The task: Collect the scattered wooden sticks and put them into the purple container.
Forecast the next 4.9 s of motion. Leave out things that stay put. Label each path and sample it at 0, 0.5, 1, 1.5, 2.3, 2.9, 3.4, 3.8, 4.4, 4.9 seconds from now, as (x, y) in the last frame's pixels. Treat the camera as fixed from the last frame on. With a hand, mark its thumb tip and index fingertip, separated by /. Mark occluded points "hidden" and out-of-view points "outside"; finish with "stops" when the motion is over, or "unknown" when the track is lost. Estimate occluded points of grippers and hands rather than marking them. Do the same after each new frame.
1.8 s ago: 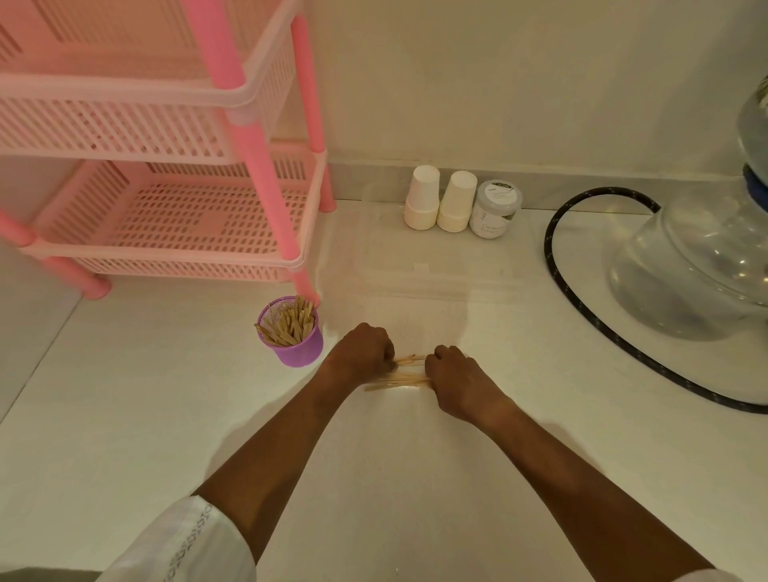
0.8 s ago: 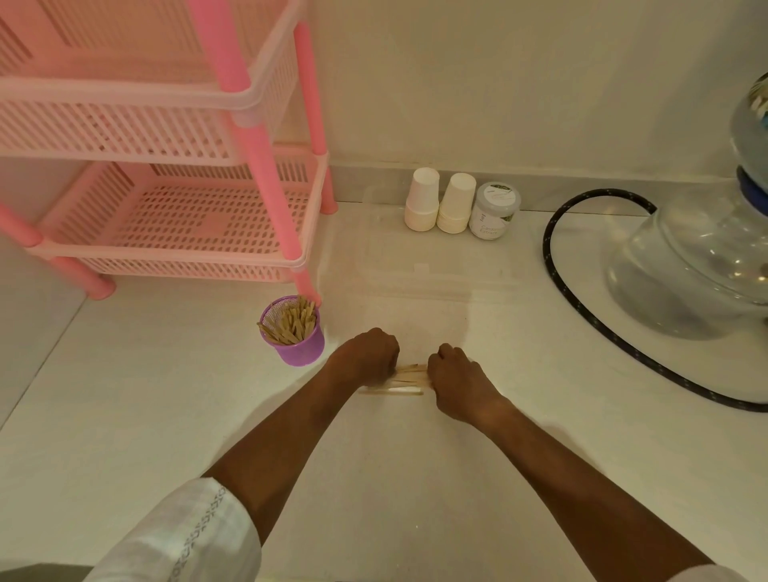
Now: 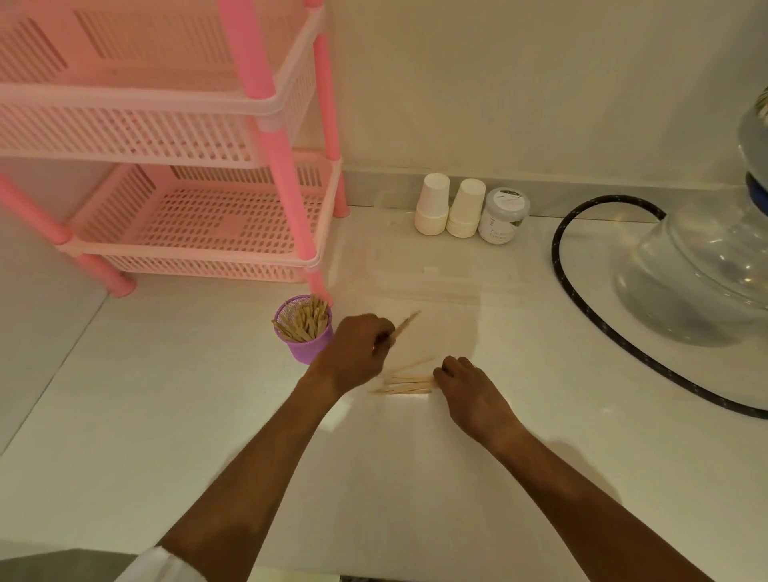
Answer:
small bunch of wooden sticks: (401, 328) (285, 275) (298, 304) hidden hidden hidden hidden hidden hidden hidden
thin bunch of wooden sticks: (404, 388) (404, 388) (404, 388) (404, 388) (404, 388) (427, 384) (421, 376) (416, 349) (293, 263) (286, 294)
crossed bunch of wooden sticks: (414, 379) (414, 379) (414, 379) (414, 379) (415, 378) (448, 362) (455, 348) (462, 321) (365, 281) (312, 266)
left hand: (391, 336)/(389, 343) (281, 284)/(285, 277) (306, 316)/(291, 306) (350, 311)/(330, 294) (404, 394)/(403, 351) (403, 378)/(406, 379) (409, 385)/(411, 370) (401, 361)/(402, 363) (293, 286)/(292, 276) (286, 309)/(284, 298)
right hand: (464, 394)/(449, 393) (466, 400)/(450, 395) (457, 392)/(446, 387) (460, 402)/(444, 396) (460, 395)/(447, 392) (482, 366)/(478, 376) (477, 360)/(470, 364) (469, 335)/(464, 332) (366, 294)/(363, 284) (312, 275)/(311, 264)

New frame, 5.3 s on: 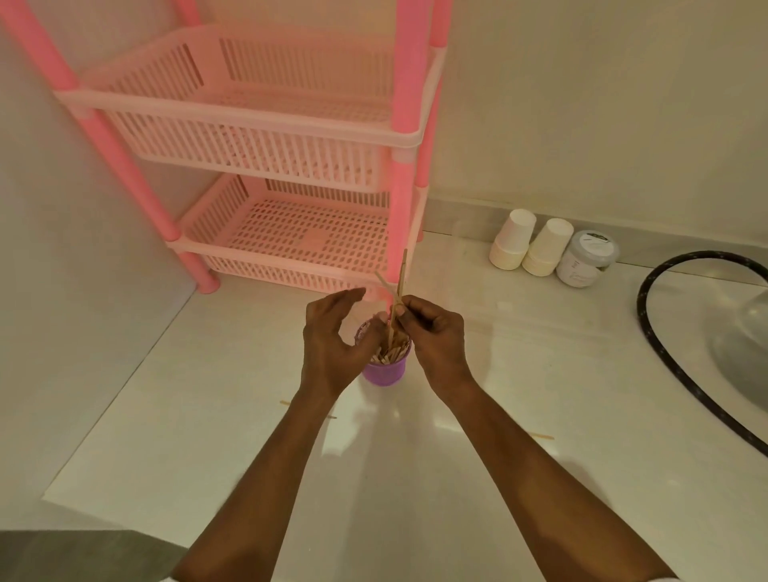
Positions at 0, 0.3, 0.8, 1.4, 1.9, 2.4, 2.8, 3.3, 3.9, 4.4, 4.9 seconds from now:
crossed bunch of wooden sticks: (395, 300) (389, 302) (387, 310) (394, 331) hidden hidden hidden hidden hidden hidden hidden
single wooden stick: (288, 404) (288, 404) (288, 404) (288, 404) (288, 404) (317, 413) (330, 413) (463, 403) (522, 395) (496, 307) (434, 287)
single wooden stick: (538, 436) (538, 436) (538, 436) (538, 436) (538, 436) (538, 436) (538, 436) (533, 441) (546, 437) (533, 319) (445, 293)
left hand: (382, 318)/(365, 290) (382, 288)/(376, 257) (386, 301)/(388, 293) (390, 325)/(379, 303) (310, 349)/(315, 343) (311, 419)/(313, 409) (314, 421)/(309, 427) (450, 409)/(450, 409) (507, 385)/(508, 385) (470, 317)/(473, 314) (364, 296)/(370, 287)
right hand: (401, 310)/(396, 300) (397, 312)/(393, 302) (399, 316)/(390, 304) (400, 317)/(395, 311) (430, 328)/(420, 317) (484, 387)/(476, 373) (526, 417)/(517, 406) (545, 443)/(542, 454) (534, 437)/(533, 443) (482, 323)/(482, 322) (416, 299)/(433, 263)

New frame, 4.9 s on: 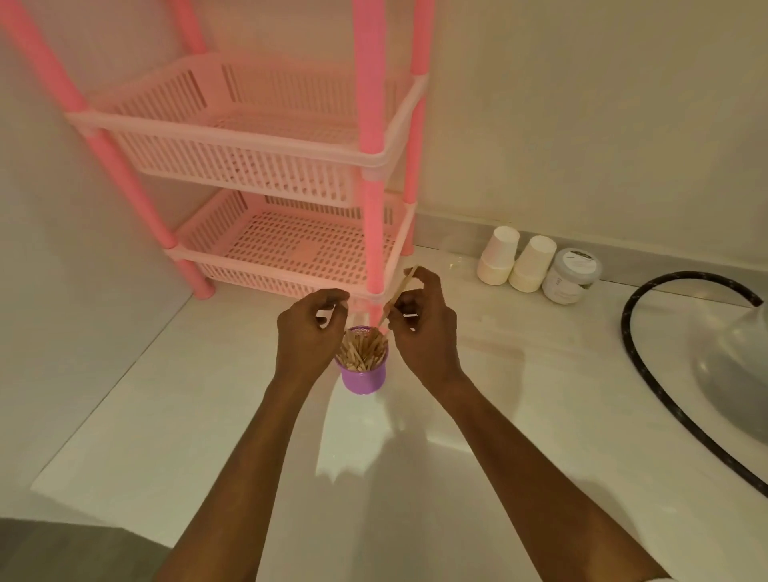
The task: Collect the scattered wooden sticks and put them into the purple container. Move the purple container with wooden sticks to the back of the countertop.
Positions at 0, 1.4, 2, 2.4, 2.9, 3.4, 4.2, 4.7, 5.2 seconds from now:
purple container: (362, 360) (362, 360) (362, 360) (362, 360) (366, 358) (369, 361) (526, 392) (572, 393) (555, 389)
left hand: (338, 305)/(346, 296) (350, 338)/(349, 322) (348, 337)/(349, 326) (351, 325)/(350, 313) (354, 349)/(349, 332) (335, 342)/(348, 338) (437, 374)/(432, 359) (440, 383)/(431, 360) (440, 384)/(430, 358)
right hand: (387, 309)/(405, 275) (390, 323)/(386, 317) (373, 344)/(358, 343) (400, 367)/(396, 336) (355, 384)/(384, 339) (345, 379)/(377, 347) (490, 405)/(541, 382) (527, 397)/(589, 384) (514, 398)/(567, 374)

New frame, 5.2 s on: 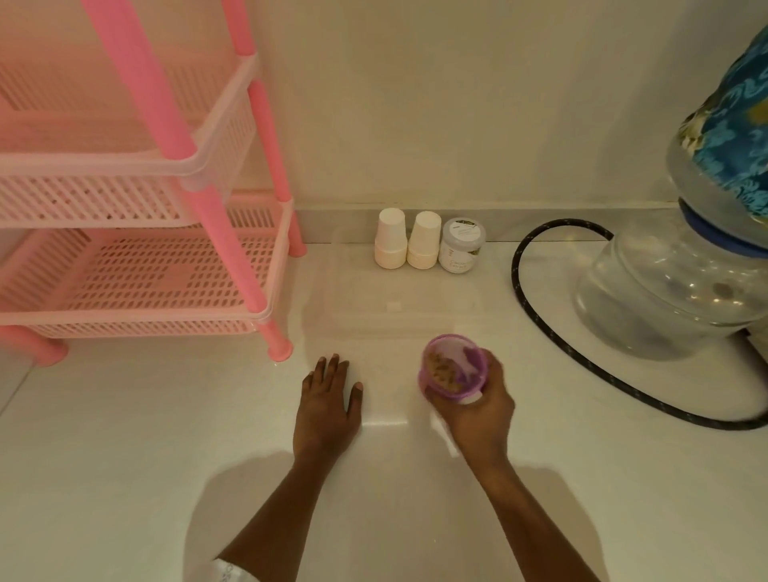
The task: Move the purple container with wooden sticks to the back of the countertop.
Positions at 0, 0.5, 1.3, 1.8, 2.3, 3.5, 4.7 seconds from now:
purple container: (452, 368) (436, 382) (445, 372) (434, 352) (444, 337) (405, 327) (411, 327)
left hand: (355, 387)/(341, 361) (355, 385)/(341, 359) (353, 384)/(342, 359) (353, 383)/(342, 358) (354, 384)/(343, 359) (338, 354)/(327, 334) (340, 353)/(325, 333)
right hand: (420, 386)/(464, 348) (410, 389)/(443, 349) (415, 375)/(453, 341) (407, 377)/(451, 324) (412, 354)/(474, 313) (381, 350)/(432, 307) (382, 352)/(427, 303)

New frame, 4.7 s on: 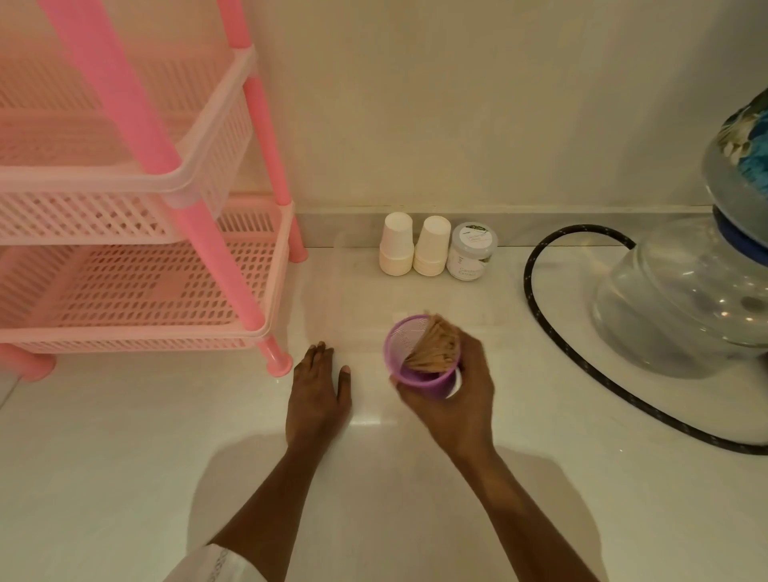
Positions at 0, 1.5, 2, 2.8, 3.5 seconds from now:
purple container: (422, 355) (427, 335) (410, 311) (367, 272) (362, 266)
left hand: (343, 370)/(327, 346) (345, 369)/(329, 347) (329, 357)/(319, 335) (336, 357)/(321, 336) (337, 355)/(320, 334)
right hand: (390, 379)/(438, 325) (396, 356)/(460, 305) (378, 333)/(435, 288) (342, 284)/(386, 260) (347, 283)/(378, 275)

